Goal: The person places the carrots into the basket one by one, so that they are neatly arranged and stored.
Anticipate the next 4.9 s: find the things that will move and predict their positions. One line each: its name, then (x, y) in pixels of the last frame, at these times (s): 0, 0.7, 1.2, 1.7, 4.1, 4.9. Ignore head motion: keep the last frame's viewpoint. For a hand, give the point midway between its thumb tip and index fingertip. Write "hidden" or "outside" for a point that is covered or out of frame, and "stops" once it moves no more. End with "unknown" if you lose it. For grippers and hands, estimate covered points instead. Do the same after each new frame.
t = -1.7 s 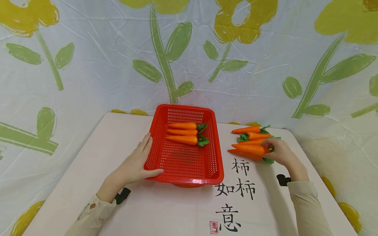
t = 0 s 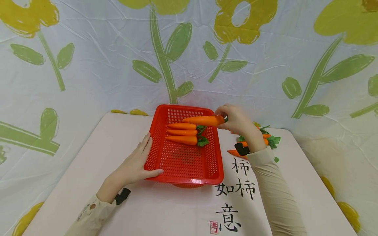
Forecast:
orange carrot with green leaves: (206, 121) (184, 136) (182, 145) (182, 146) (185, 148) (185, 148)
right hand: (218, 122) (194, 135) (176, 132) (176, 137) unknown

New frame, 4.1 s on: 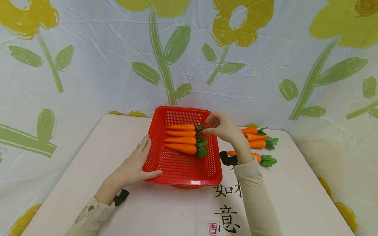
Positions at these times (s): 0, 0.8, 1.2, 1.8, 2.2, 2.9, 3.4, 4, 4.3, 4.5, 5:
orange carrot with green leaves: (255, 157) (255, 157) (255, 157) (246, 154) (246, 154) (248, 149) (246, 140) (231, 124) (218, 122) (206, 123) (188, 135)

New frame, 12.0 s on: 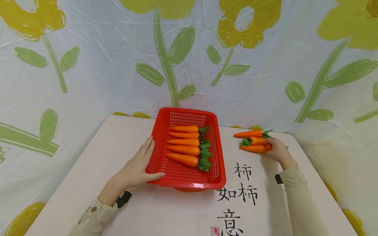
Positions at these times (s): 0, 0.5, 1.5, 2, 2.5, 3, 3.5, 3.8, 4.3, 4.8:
orange carrot with green leaves: hidden hidden (244, 131) (228, 131) (207, 137) (187, 149) (183, 161) (183, 164) (182, 167) (180, 168)

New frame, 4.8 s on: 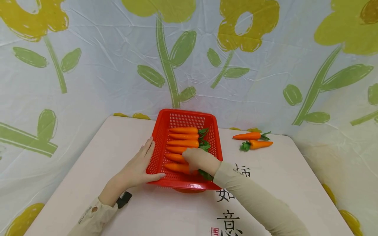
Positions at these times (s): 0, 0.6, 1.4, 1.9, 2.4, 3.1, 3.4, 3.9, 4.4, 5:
orange carrot with green leaves: (259, 144) (259, 144) (259, 144) (259, 144) (259, 144) (259, 144) (259, 144) (255, 140) (255, 140) (251, 128)
right hand: (188, 170) (187, 171) (189, 157) (209, 134) (238, 122) (257, 139) (257, 140) (253, 142) (253, 143) (250, 132)

